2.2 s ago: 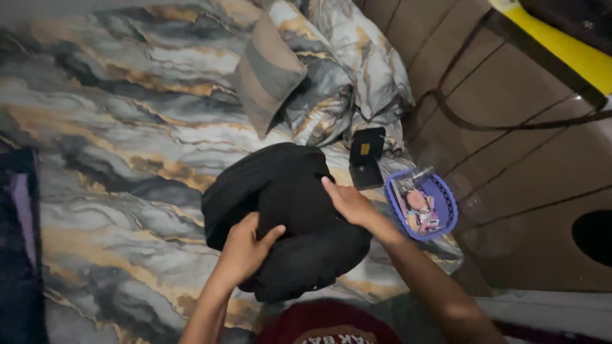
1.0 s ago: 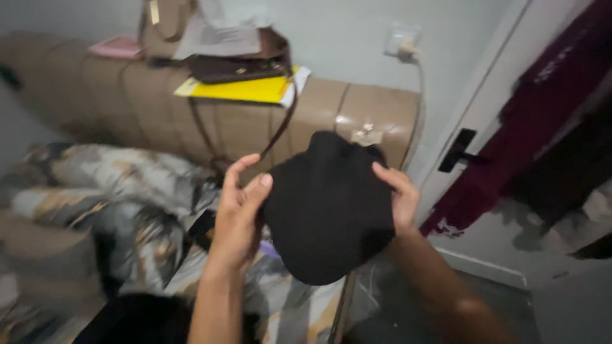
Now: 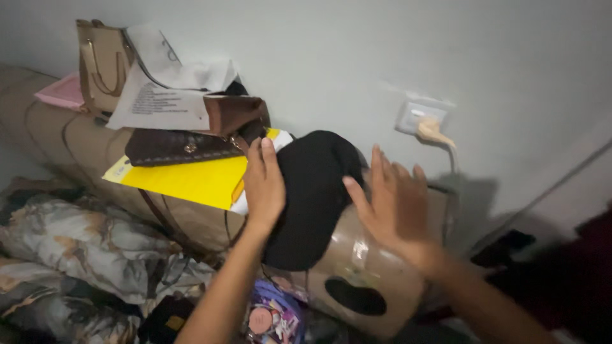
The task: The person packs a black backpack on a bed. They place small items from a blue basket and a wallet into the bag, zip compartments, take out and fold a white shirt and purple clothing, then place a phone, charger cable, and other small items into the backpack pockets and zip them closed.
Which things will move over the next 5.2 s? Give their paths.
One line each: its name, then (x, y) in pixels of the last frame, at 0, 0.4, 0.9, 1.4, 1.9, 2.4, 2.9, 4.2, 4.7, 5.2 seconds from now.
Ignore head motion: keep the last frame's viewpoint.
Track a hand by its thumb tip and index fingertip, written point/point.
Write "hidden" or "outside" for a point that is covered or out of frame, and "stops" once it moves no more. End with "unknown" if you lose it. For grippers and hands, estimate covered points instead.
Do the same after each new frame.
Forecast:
black baseball cap: (314, 196) (316, 178) (294, 181) (294, 181) (294, 181) (294, 181) (294, 181) (294, 181) (294, 181) hidden
black studded wallet: hidden hidden hidden hidden outside outside outside (373, 214) (362, 210) hidden
left hand: (269, 144)/(262, 139) (294, 144)/(273, 137) (165, 228)/(134, 207) outside outside outside outside (390, 261)/(365, 215) (328, 306)/(283, 250) outside
right hand: (347, 187)/(375, 154) (318, 198)/(354, 150) (198, 281)/(201, 210) outside outside outside outside (390, 219)/(375, 193) (323, 244)/(310, 212) outside

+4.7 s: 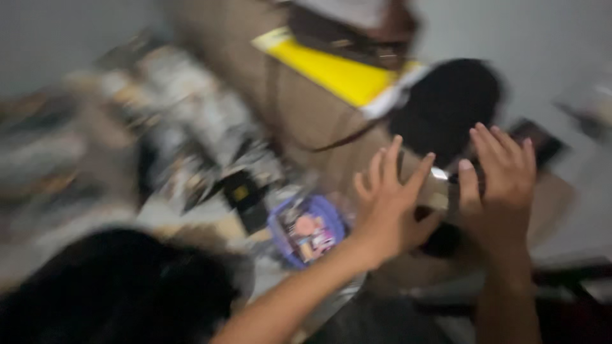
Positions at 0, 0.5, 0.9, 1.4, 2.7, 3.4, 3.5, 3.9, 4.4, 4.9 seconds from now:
black backpack: (124, 291) (124, 291) (136, 325) (161, 314) (78, 321) (108, 304) stops
folded black garment: hidden hidden outside outside (83, 328) (138, 273) (151, 273) (175, 280) (186, 280) (168, 276)
left hand: (435, 216)/(427, 156) (49, 309)/(31, 324) outside outside/(124, 326) (117, 317)/(82, 323) (177, 281)/(151, 291) (181, 281)/(149, 296) (187, 292)/(177, 292) (191, 305)/(188, 304) (180, 306)/(175, 292)
right hand: (464, 166)/(475, 133) (83, 307)/(69, 293) (94, 312)/(103, 290) (155, 302)/(171, 289) (120, 302)/(144, 284) (142, 281)/(166, 278) (163, 259)/(184, 263) (185, 290)/(210, 274) (190, 278)/(209, 275) (169, 286)/(180, 280)

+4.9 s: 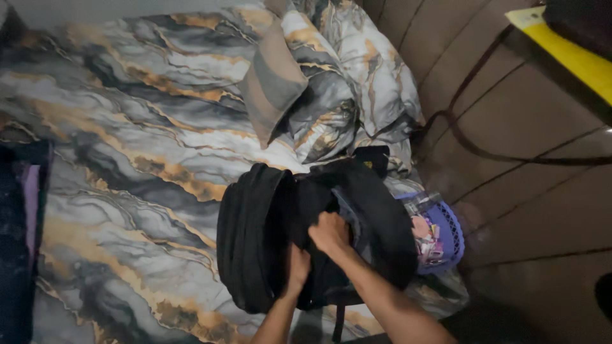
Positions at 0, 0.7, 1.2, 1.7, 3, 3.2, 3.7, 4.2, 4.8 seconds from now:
folded black garment: (312, 218) (236, 224) (28, 235) (162, 250) (152, 241) (150, 272) stops
gray printed shirt: hidden hidden (297, 219) (297, 219) (297, 219) (297, 219) (305, 233) (303, 227) (306, 228)
left hand: (304, 248)/(301, 233) (213, 294)/(206, 272) (4, 266)/outside (140, 264)/(99, 255) (139, 225)/(113, 212) (98, 197)/(84, 183) (290, 232)/(286, 236) (293, 245)/(284, 237) (311, 242)/(290, 232)
right hand: (316, 228)/(322, 227) (286, 233)/(285, 223) (74, 221)/(107, 216) (191, 239)/(206, 222) (106, 251)/(118, 218) (112, 235)/(112, 211) (319, 213)/(318, 214) (298, 241)/(324, 231) (308, 235)/(322, 238)

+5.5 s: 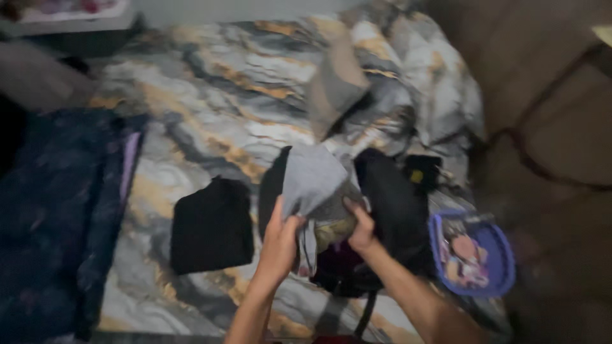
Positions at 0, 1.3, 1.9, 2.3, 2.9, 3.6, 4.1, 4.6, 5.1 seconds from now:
black backpack: (368, 225) (368, 225) (289, 195) (330, 213) (364, 229) (358, 218) stops
gray printed shirt: (320, 201) (203, 205) (196, 220) stops
purple patterned shirt: (339, 253) (339, 253) (339, 253) (339, 253) (339, 253) (352, 246) (361, 240) (355, 200) (278, 185)
left hand: (297, 215)/(295, 188) (202, 223)/(195, 214) (243, 162)/(230, 165) (254, 176)/(246, 172) (307, 190)/(291, 166) (340, 237)/(325, 234) (351, 247)/(345, 234) (372, 227)/(360, 201) (258, 198)/(219, 158)
right hand: (352, 203)/(341, 195) (231, 223)/(247, 213) (253, 178)/(241, 180) (345, 180)/(347, 168) (371, 213)/(374, 204) (373, 240)/(377, 241) (372, 233)/(377, 239) (380, 214)/(375, 213) (305, 198)/(298, 187)

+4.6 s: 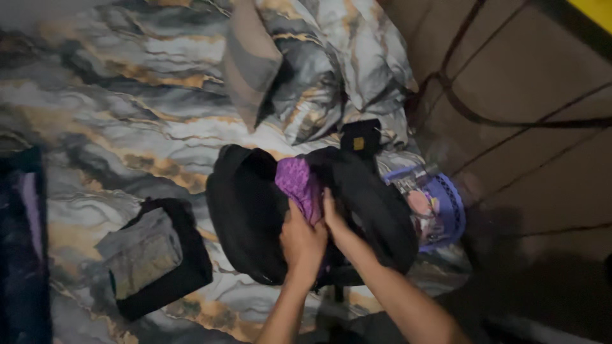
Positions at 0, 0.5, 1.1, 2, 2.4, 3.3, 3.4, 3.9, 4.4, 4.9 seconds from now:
purple patterned shirt: (300, 189) (179, 217) (115, 235) (112, 255) stops
folded white garment: hidden hidden hidden (218, 206) (302, 205) (297, 216) (291, 213) (144, 177) (133, 237) (139, 248)
left hand: (317, 220)/(298, 196) (145, 252)/(81, 214) (94, 250)/(28, 241) (209, 206)/(212, 191) (309, 217)/(308, 225) (305, 211)/(290, 209) (297, 210)/(286, 204) (133, 231)/(103, 199) (97, 250)/(78, 239) (127, 241)/(106, 229)
right hand: (330, 196)/(326, 195) (216, 225)/(208, 212) (125, 230)/(153, 213) (250, 187)/(243, 178) (313, 207)/(327, 205) (302, 215)/(307, 215) (294, 207)/(297, 204) (110, 226)/(131, 190) (125, 242)/(135, 234) (109, 251)/(120, 245)

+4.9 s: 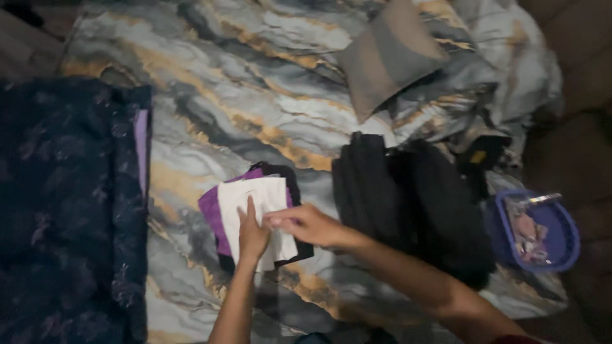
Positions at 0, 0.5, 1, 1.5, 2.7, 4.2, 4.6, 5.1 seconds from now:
black backpack: (413, 210) (413, 210) (413, 210) (413, 210) (413, 210) (413, 210) (389, 216) (426, 224)
purple towel: (411, 216) (411, 216) (412, 229) (408, 235) (478, 245) (255, 207) (251, 220) (251, 220)
left hand: (270, 213)/(251, 197) (437, 214)/(425, 208) (409, 224)/(396, 226) (409, 222)/(394, 224) (519, 266)/(449, 213) (248, 224)/(229, 207) (309, 206)/(292, 207) (345, 175)/(330, 168)
right hand: (291, 224)/(288, 219) (459, 204)/(454, 206) (425, 230)/(427, 235) (412, 241)/(423, 230) (511, 241)/(503, 216) (266, 211)/(279, 198) (304, 185)/(300, 164) (476, 186)/(492, 169)

